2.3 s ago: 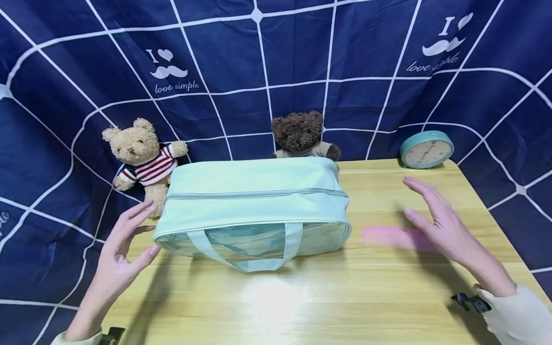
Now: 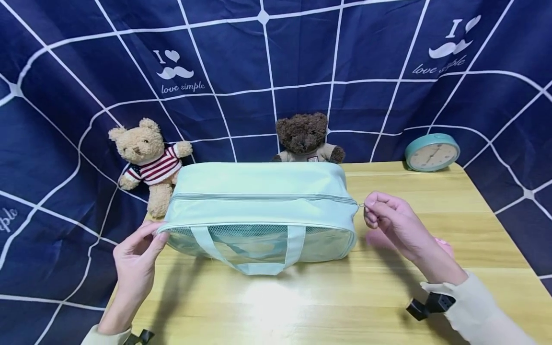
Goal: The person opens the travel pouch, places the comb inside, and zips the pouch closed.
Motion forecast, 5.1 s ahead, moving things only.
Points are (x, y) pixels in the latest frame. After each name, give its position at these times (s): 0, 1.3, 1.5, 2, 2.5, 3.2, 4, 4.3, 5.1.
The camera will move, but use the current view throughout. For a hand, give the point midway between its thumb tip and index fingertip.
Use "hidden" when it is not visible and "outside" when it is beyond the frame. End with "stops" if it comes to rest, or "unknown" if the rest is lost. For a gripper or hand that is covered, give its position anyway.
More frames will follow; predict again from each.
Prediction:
right hand: (378, 208) (326, 183) (327, 188) (320, 192) (303, 189) (278, 189) (266, 196) (248, 197) (202, 194)

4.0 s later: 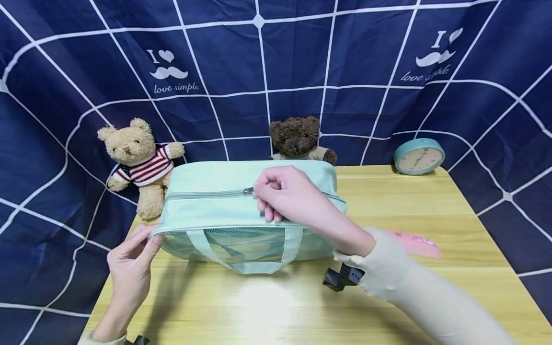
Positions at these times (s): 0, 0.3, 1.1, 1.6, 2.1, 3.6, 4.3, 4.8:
left hand: (166, 232) (167, 233) (167, 232) (167, 232) (166, 233) (161, 211) (181, 196) (187, 203)
right hand: (261, 196) (244, 197) (197, 194) (176, 199) (174, 205) (192, 180) (250, 189) (315, 183)

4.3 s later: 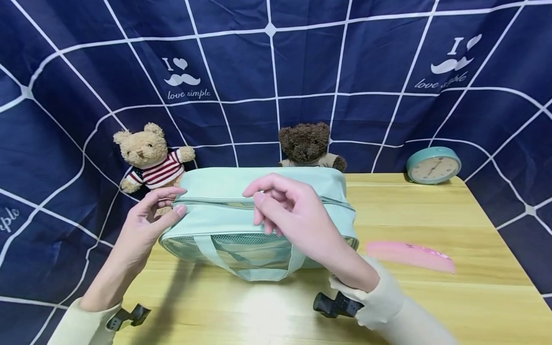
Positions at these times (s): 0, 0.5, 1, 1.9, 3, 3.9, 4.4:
pink comb: (411, 255) (411, 255) (411, 255) (411, 255) (411, 255) (403, 239) (405, 238)
left hand: (189, 201) (196, 208) (199, 209) (201, 201) stops
right hand: (257, 197) (324, 191) (375, 202) (416, 218) (435, 245) (429, 255) (438, 244)

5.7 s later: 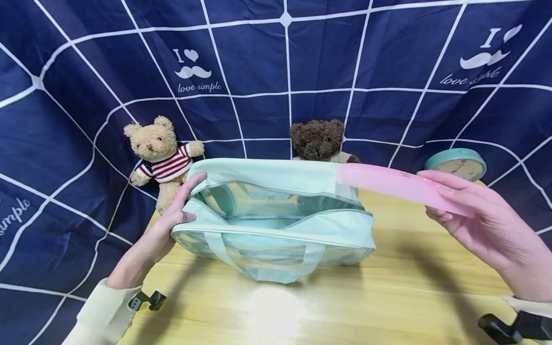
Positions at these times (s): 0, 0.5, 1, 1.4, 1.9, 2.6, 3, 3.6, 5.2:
pink comb: (406, 186) (324, 182) (299, 187) (273, 199) (266, 215) (260, 226) (260, 226) (260, 226) hidden
left hand: (205, 197) (206, 197) (206, 197) (205, 200) (205, 200) (205, 201) (199, 198) (180, 200) (192, 209)
right hand: (444, 185) (365, 176) (334, 177) (303, 191) (294, 210) (301, 220) (288, 209) (270, 195) (191, 208)

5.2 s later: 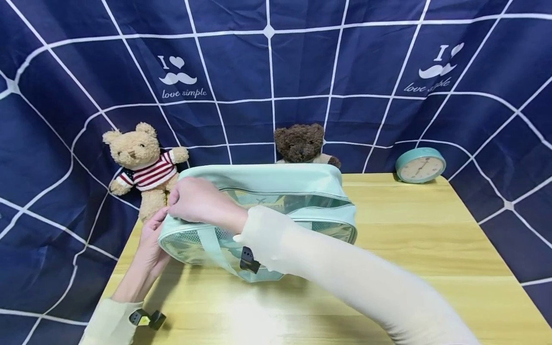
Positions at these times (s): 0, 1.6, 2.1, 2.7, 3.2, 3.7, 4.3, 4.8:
left hand: (182, 213) (178, 213) (173, 205) (179, 196) (181, 207) stops
right hand: (182, 212) (176, 214) (180, 192) (179, 183) (182, 192) (195, 203) (223, 191) (261, 179)

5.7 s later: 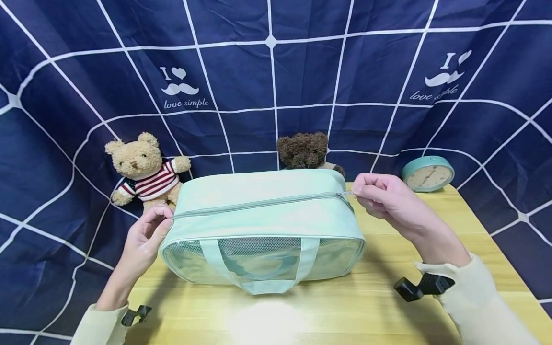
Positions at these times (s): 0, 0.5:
right hand: (365, 195) (383, 209)

